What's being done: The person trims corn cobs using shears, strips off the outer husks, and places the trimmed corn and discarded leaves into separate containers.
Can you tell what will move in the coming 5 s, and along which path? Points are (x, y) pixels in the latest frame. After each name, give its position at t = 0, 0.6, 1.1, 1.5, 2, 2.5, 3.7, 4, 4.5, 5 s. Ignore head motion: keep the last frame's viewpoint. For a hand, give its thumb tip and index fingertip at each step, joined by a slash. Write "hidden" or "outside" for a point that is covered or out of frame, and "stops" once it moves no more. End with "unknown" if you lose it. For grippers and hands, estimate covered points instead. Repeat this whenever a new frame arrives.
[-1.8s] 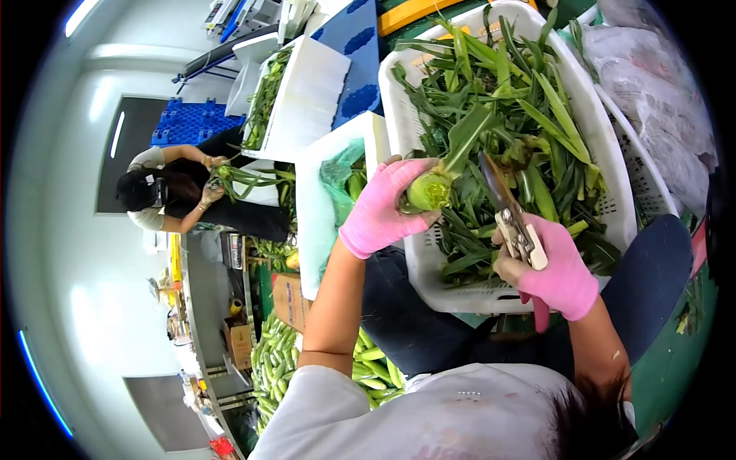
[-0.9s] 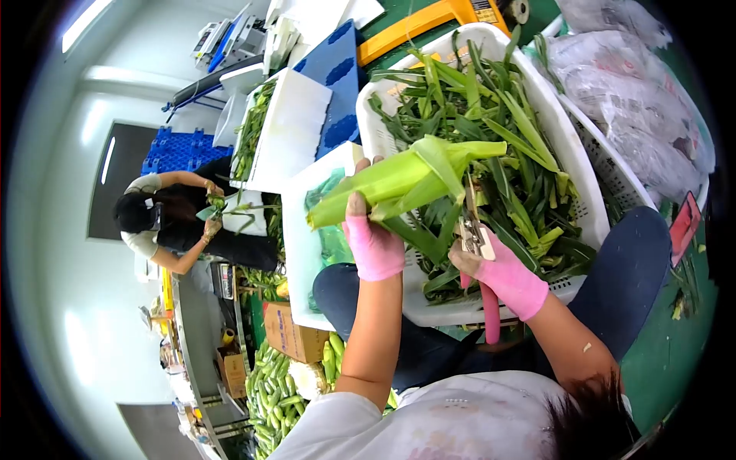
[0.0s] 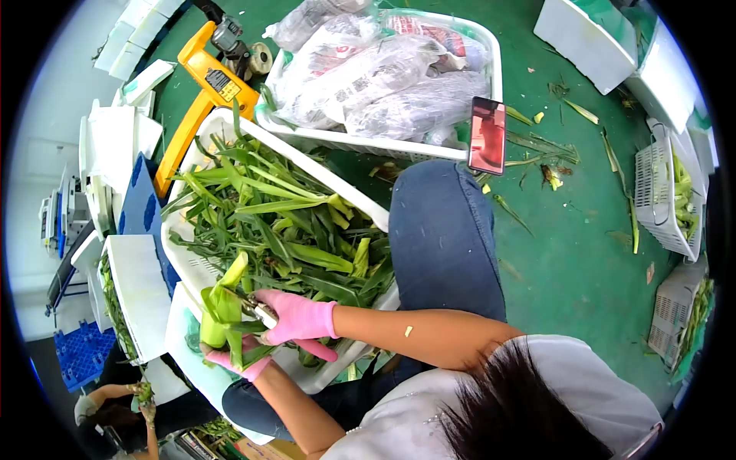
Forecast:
red-handled pruning shears: (263, 314) (277, 293) (271, 300) (288, 342) (313, 322) (289, 333) (259, 325) (255, 327) (251, 334) (276, 352)
green corn cob: (222, 308) (232, 314) (209, 436) (331, 459) hidden hidden hidden hidden hidden hidden
green corn cob: hidden hidden hidden hidden hidden hidden (217, 328) (213, 345) (199, 344) (181, 320)
green plastic liner bag: (193, 336) (193, 336) (193, 336) (193, 336) (227, 393) (202, 410) (220, 381) stops
left hand: (200, 342)/(206, 314) (205, 326)/(218, 308) (205, 457)/(192, 437) outside (265, 393)/(263, 389) (203, 415)/(201, 411) (234, 352)/(204, 319) (223, 369)/(208, 326) (203, 371)/(200, 320) (155, 331)/(160, 309)
right hand: (267, 340)/(251, 306) (265, 299)/(266, 311) (268, 299)/(267, 299) (273, 328)/(280, 339) (296, 308)/(306, 317) (285, 332)/(288, 328) (255, 358)/(244, 297) (253, 363)/(243, 320) (256, 366)/(255, 348) (267, 372)/(269, 361)

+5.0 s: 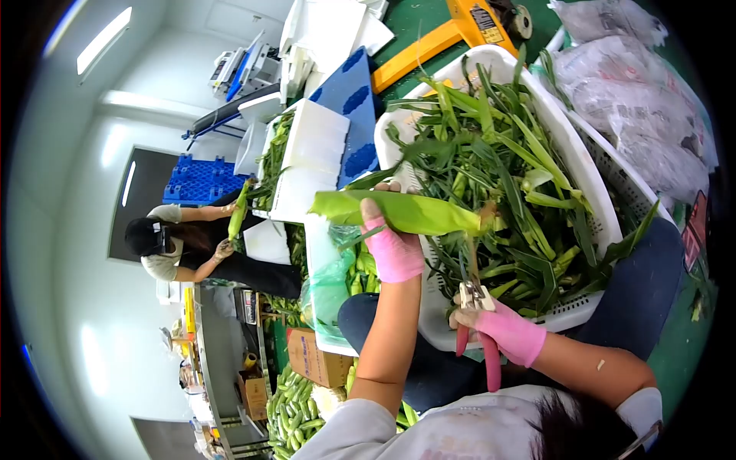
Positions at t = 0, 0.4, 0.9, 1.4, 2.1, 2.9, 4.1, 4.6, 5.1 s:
red-handled pruning shears: (476, 301) (493, 265) (491, 271) (484, 275) (471, 268) (490, 279) (518, 245) (501, 252) (508, 245)
green corn cob: (399, 212) (430, 233) (409, 298) (359, 335) (330, 366) hidden hidden hidden hidden
green corn cob: hidden hidden hidden hidden hidden hidden (461, 236) (430, 235) (471, 238)
left hand: (362, 205)/(375, 187) (373, 239)/(403, 215) (390, 270)/(421, 253) (333, 316)/(381, 316) (314, 366)/(343, 350) (356, 285)/(350, 285) (457, 241)/(481, 227) (441, 235)/(451, 226) (490, 249)/(489, 231)
right hand: (457, 316)/(456, 304) (475, 287)/(486, 252) (510, 292)/(473, 279) (473, 299)/(464, 286) (470, 267)/(466, 274) (495, 271)/(485, 275) (506, 269)/(519, 211) (502, 277)/(515, 258) (505, 274)/(513, 246)

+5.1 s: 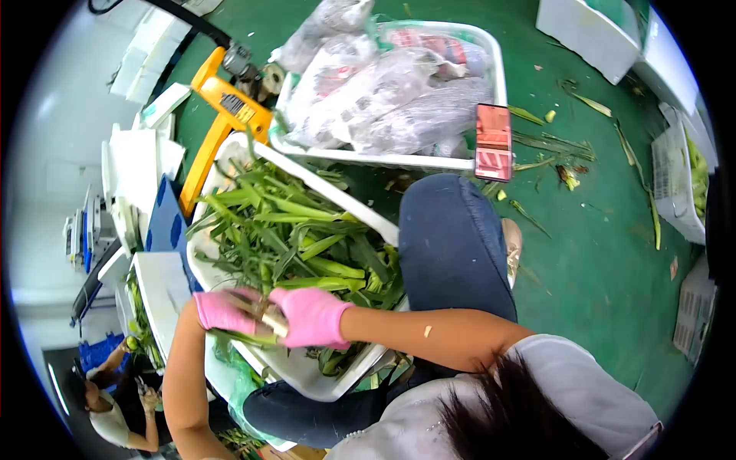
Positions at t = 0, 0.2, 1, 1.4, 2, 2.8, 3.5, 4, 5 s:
red-handled pruning shears: (271, 317) (284, 291) (284, 323) (295, 274) (279, 354) (275, 337) (309, 357) (330, 348) (302, 360)
green corn cob: (247, 328) (253, 308) (242, 348) (256, 355) (258, 356) (251, 402) hidden hidden hidden
left hand: (261, 328)/(264, 310) (197, 302)/(201, 285) (226, 364)/(235, 334) (227, 358)/(240, 332) (273, 369)/(247, 351) (237, 412)/(258, 379) outside/(275, 459) (294, 356)/(286, 361) (264, 371)/(263, 371)
right hand: (279, 339)/(282, 312) (272, 318)/(281, 297) (288, 345)/(275, 326) (295, 294)/(284, 272) (280, 385)/(269, 348) (280, 360)/(277, 348) (302, 355)/(306, 354) (318, 339)/(321, 343) (303, 380)/(296, 364)

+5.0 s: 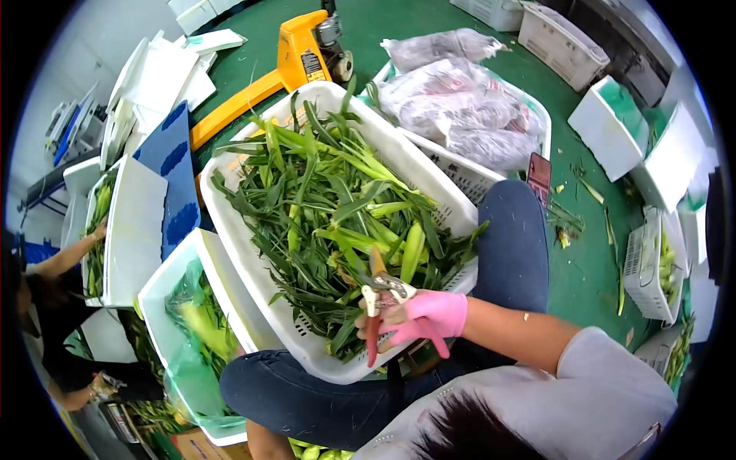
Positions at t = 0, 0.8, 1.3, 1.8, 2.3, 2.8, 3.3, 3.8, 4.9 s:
red-handled pruning shears: (386, 296) (407, 229) (400, 230) (391, 246) (391, 254) (409, 216) (393, 254) (385, 269) (363, 279)
green corn cob: (209, 330) (349, 220) (316, 252) (334, 278) (326, 246) (319, 263) (343, 269) (298, 301) outside
left hand: (228, 343)/(224, 344) (370, 260)/(340, 217) (325, 285)/(311, 255) (330, 238)/(332, 208) (323, 257)/(311, 240) (298, 265)/(325, 244) (363, 298)/(317, 267) (321, 343)/(287, 294) outside
right hand: (390, 318)/(364, 305) (404, 251)/(388, 202) (391, 248)/(388, 231) (392, 280)/(362, 261) (386, 269)/(376, 239) (400, 233)/(400, 188) (390, 285)/(370, 239) (394, 297)/(381, 296) (384, 262)/(353, 277)

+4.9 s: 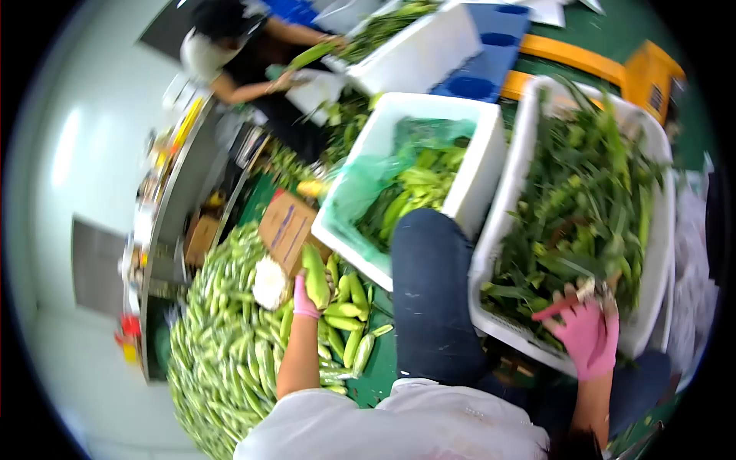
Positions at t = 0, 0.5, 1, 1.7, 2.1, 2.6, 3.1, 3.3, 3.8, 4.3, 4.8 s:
red-handled pruning shears: (589, 291) (555, 304) (562, 306) (598, 273) (616, 295) (633, 290) (618, 283) (616, 292) (605, 300) (603, 324) (636, 297)
green corn cob: hidden hidden hidden (534, 168) (592, 257) (577, 234) (612, 243) (605, 267) (590, 254) (539, 279) (565, 299)
left hand: (302, 270)/(321, 268) (321, 213)/(319, 208) (457, 243)/(448, 246) (529, 160)/(542, 162) (606, 224)/(597, 268) (556, 252)/(560, 233) (620, 230)/(622, 216) (612, 252)/(609, 239) (577, 287)/(582, 241) (540, 282)/(545, 293) (554, 326)/(579, 290)
right hand: (610, 301)/(585, 282) (572, 306)/(556, 297) (584, 306)/(569, 291) (571, 291)/(602, 241) (600, 307)/(622, 267) (622, 300)/(628, 284) (597, 297)/(613, 266) (601, 298)/(624, 273) (589, 318)/(605, 277) (585, 348)/(581, 318) (621, 306)/(615, 290)

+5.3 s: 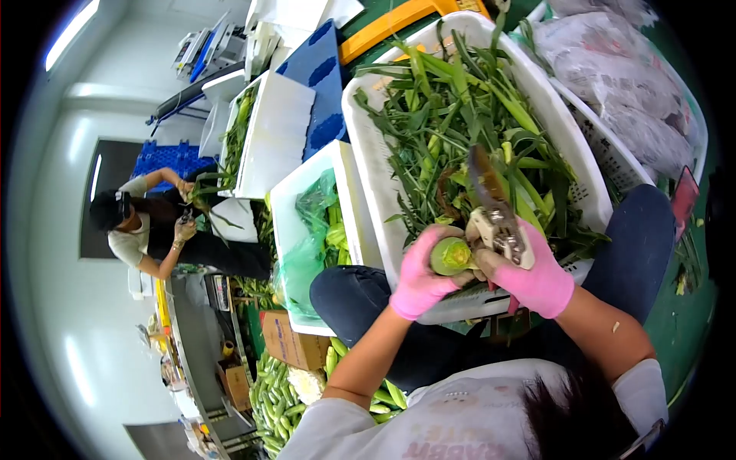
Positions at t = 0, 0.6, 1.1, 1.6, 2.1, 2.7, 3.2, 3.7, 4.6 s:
red-handled pruning shears: (503, 233) (468, 236) (470, 249) (470, 279) (487, 212) (522, 186) (540, 206) (514, 208) (510, 204)
green corn cob: (450, 256) (310, 298) hidden hidden hidden hidden hidden hidden hidden
green corn cob: hidden hidden hidden hidden (279, 252) (471, 152) (488, 180) (422, 180) (392, 197)
left hand: (471, 279)/(457, 232) (314, 302)/(288, 291) (294, 353)/(293, 348) (370, 260)/(369, 258) (274, 253)/(277, 240) (434, 137)/(452, 130) (369, 146)/(362, 139) (437, 199)/(436, 180) (412, 220)/(408, 186)
right hand: (479, 262)/(471, 234) (466, 248)/(453, 231) (477, 229)/(462, 232) (488, 269)/(465, 268) (468, 235)/(462, 214) (500, 218)/(510, 181) (516, 232)/(503, 207) (490, 236)/(505, 185) (494, 228)/(491, 217)

